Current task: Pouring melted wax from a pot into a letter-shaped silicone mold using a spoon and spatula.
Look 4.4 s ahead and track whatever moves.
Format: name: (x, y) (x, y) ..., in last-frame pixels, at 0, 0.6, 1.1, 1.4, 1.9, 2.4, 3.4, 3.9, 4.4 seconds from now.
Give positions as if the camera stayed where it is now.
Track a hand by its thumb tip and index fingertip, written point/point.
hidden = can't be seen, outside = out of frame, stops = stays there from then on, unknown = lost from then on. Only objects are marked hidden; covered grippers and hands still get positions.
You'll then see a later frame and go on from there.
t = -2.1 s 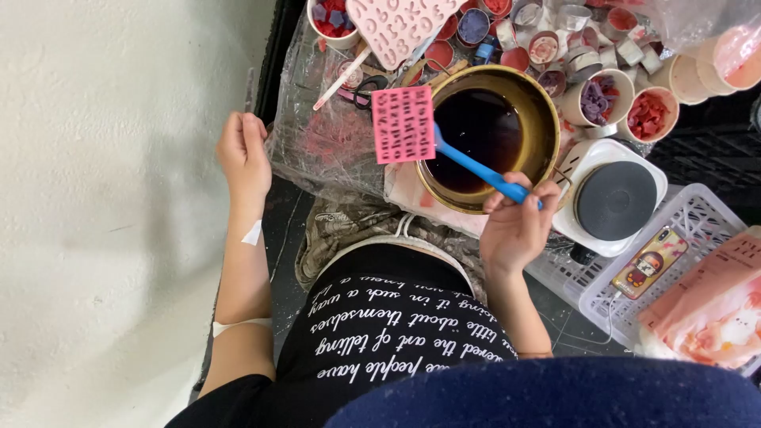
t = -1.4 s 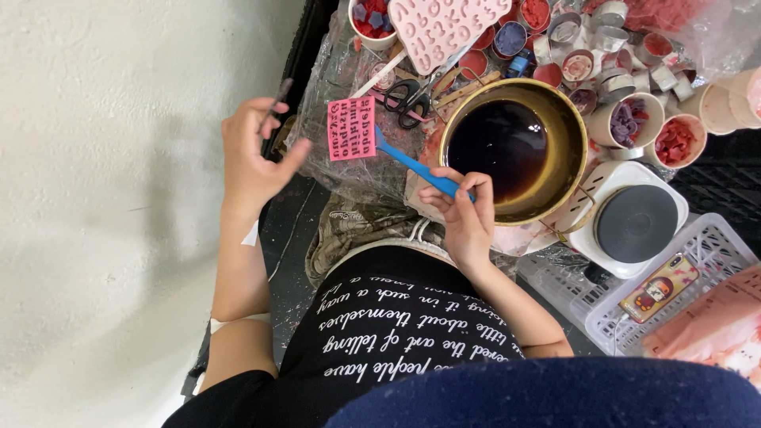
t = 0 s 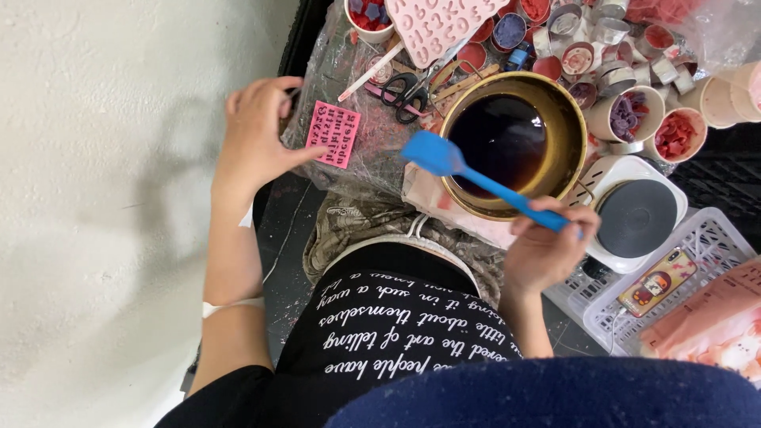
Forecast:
blue silicone spatula: (482, 182) (515, 193) (501, 184) (467, 171) (376, 155) (372, 136) (384, 136) (375, 141) (400, 156)
thin metal spatula tool: (291, 99) (278, 69) (267, 45) (280, 67) (274, 86) (281, 89) stops
left hand: (328, 156)/(298, 83) (314, 112)/(302, 110) (279, 72)/(285, 89) (283, 89)/(288, 108) (272, 106)/(277, 124) (279, 108)/(277, 124) stops
right hand: (575, 224)/(567, 217) (576, 247)/(573, 241) (558, 242)/(561, 237) (544, 218)/(544, 213) (434, 188)/(440, 190) (438, 146)/(423, 146) (447, 144)/(436, 144) (435, 156)/(425, 150) (464, 165)/(454, 162)

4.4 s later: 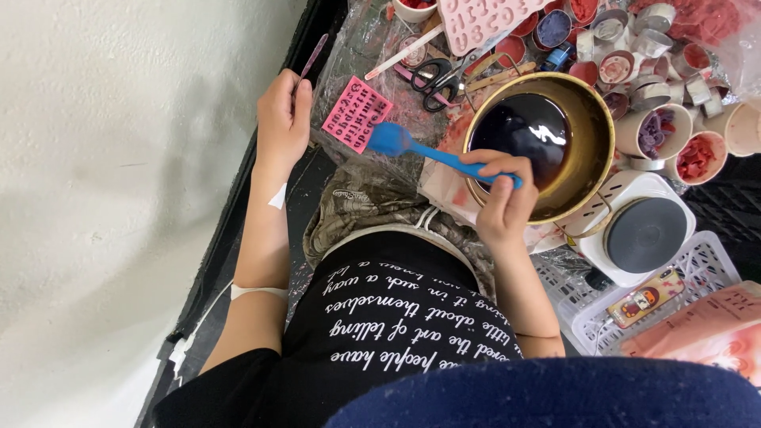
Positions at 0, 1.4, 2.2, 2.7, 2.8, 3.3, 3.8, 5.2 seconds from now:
blue silicone spatula: (435, 155) (427, 125) (410, 127) (400, 125) (411, 123) (428, 140) (392, 145) (433, 143)
right hand: (504, 174)/(490, 169) (495, 143)/(478, 141) (472, 148)/(459, 145) (443, 164)/(439, 159) (459, 164)/(452, 154) (491, 158)/(480, 152) (451, 157)/(440, 156) (498, 173)/(486, 165)

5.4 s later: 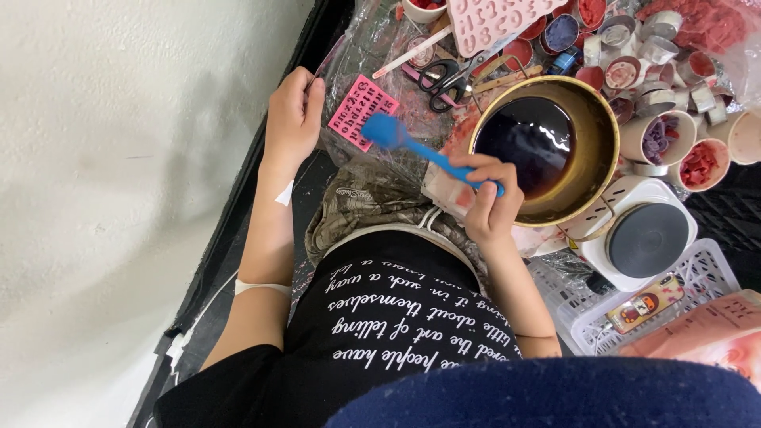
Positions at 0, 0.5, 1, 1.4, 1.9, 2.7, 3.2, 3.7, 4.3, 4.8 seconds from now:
blue silicone spatula: (428, 155) (433, 157) (410, 135) (438, 133) (441, 133) (402, 145) (542, 173) (529, 208) (585, 199) (388, 80)
thin metal spatula tool: (327, 59) (329, 60) (331, 62) (332, 62) (332, 63) (334, 63) (342, 63) (456, 108) (364, 63) (326, 70)
left hand: (320, 80)/(310, 94) (320, 80)/(310, 95) (323, 82)/(312, 96) (324, 82)/(313, 96) (325, 83)/(314, 96) (324, 83)/(313, 95) (330, 84)/(327, 102) (431, 127)/(423, 148) (350, 87)/(349, 112) (319, 92)/(324, 112)
right hand: (488, 179)/(476, 174) (497, 183)/(484, 174) (453, 166)/(452, 160) (495, 163)/(485, 159) (510, 158)/(494, 155) (455, 158)/(450, 159) (634, 227)/(611, 214) (551, 257)/(553, 252) (672, 228)/(669, 219) (353, 28)/(370, 4)

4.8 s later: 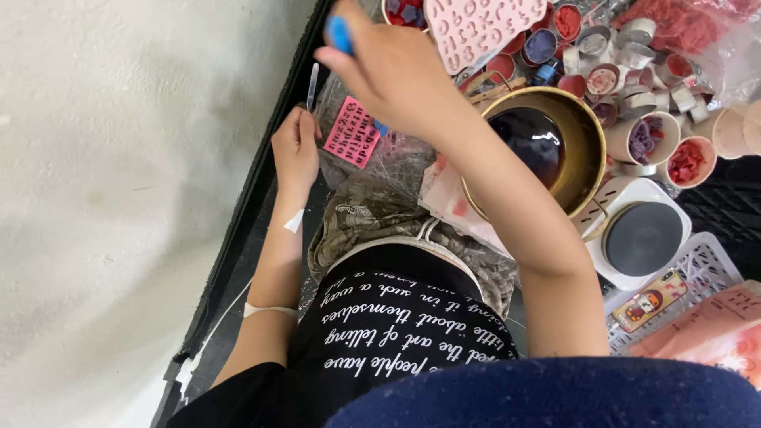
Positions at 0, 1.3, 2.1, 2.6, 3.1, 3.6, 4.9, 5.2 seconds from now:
blue silicone spatula: (366, 101) (341, 60) (334, 58) (332, 64) (378, 42) (365, 64) (587, 83) (548, 195)
thin metal spatula tool: (312, 90) (303, 96) (286, 92) (288, 93) (286, 88) (290, 91) (367, 92) (442, 114)
left hand: (306, 112)/(313, 130) (300, 119)/(306, 135) (286, 116)/(295, 134) (286, 116)/(297, 134) (286, 114)/(295, 132) (288, 117)/(296, 136) (349, 122)/(351, 145) (421, 141)/(423, 155)
right hand: (328, 55)/(343, 31) outside outside (297, 4)/(311, 22) outside outside/(356, 13) (699, 57)/(675, 62) (564, 239)/(564, 238)

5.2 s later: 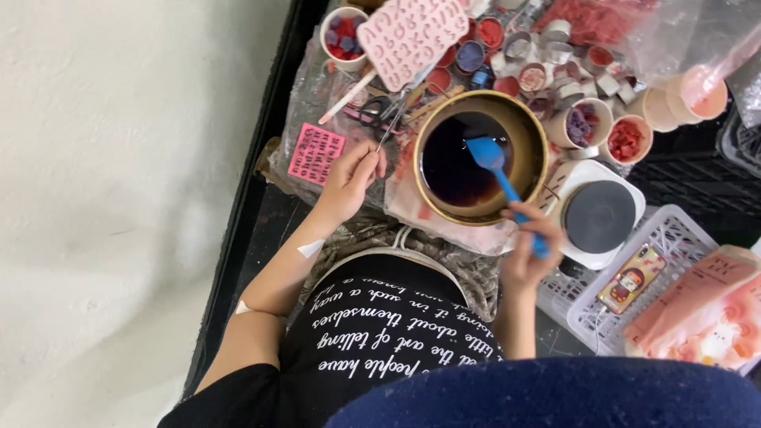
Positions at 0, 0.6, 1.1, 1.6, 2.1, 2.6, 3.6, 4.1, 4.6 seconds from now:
blue silicone spatula: (505, 185) (465, 188) stops
large pale pink letter mold: (413, 37) (413, 37) (413, 37) (413, 37) (413, 37) (413, 37) (413, 37) (431, 16) (433, 18)
thin metal spatula tool: (390, 128) (490, 167) (489, 164) (476, 165) (434, 159) (468, 161) (507, 190) (500, 198) (510, 200)
left hand: (376, 156)/(381, 168) (462, 174)/(471, 163) (457, 181)/(471, 169) (442, 188)/(450, 176) (402, 183)/(407, 173) (433, 188)/(444, 186) (449, 175)/(459, 169) (400, 55)/(413, 40) (415, 16)/outside
right hand: (527, 225)/(527, 224) (473, 182)/(483, 170) (485, 167)/(483, 165) (501, 150)/(497, 154) (498, 150)/(498, 144) (463, 176)/(468, 168) (493, 186)/(491, 178) (488, 194)/(485, 185) (491, 195)/(487, 187)

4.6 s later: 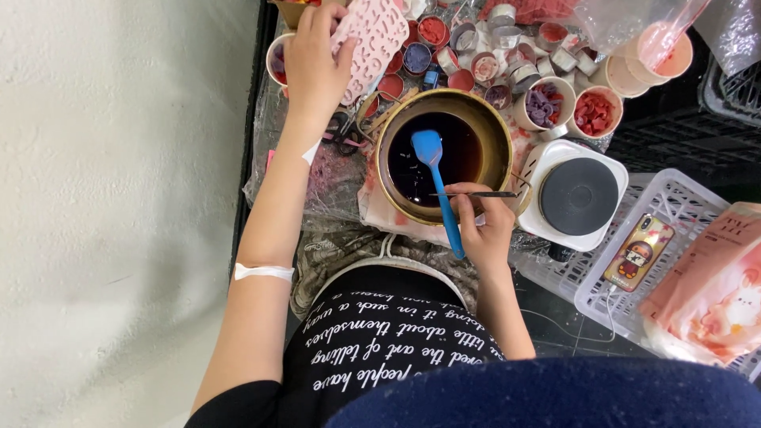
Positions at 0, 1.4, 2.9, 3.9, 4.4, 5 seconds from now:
large pale pink letter mold: (366, 42) (333, 196) (336, 196) stops
black-handled scissors: (351, 122) (351, 122) (351, 122) (351, 122) (348, 112) (349, 101)
left hand: (352, 43)/(339, 14) (326, 197)/(323, 182) (339, 219)/(319, 186) (359, 237)/(346, 172) (335, 162)/(334, 134) (339, 172)/(339, 156)

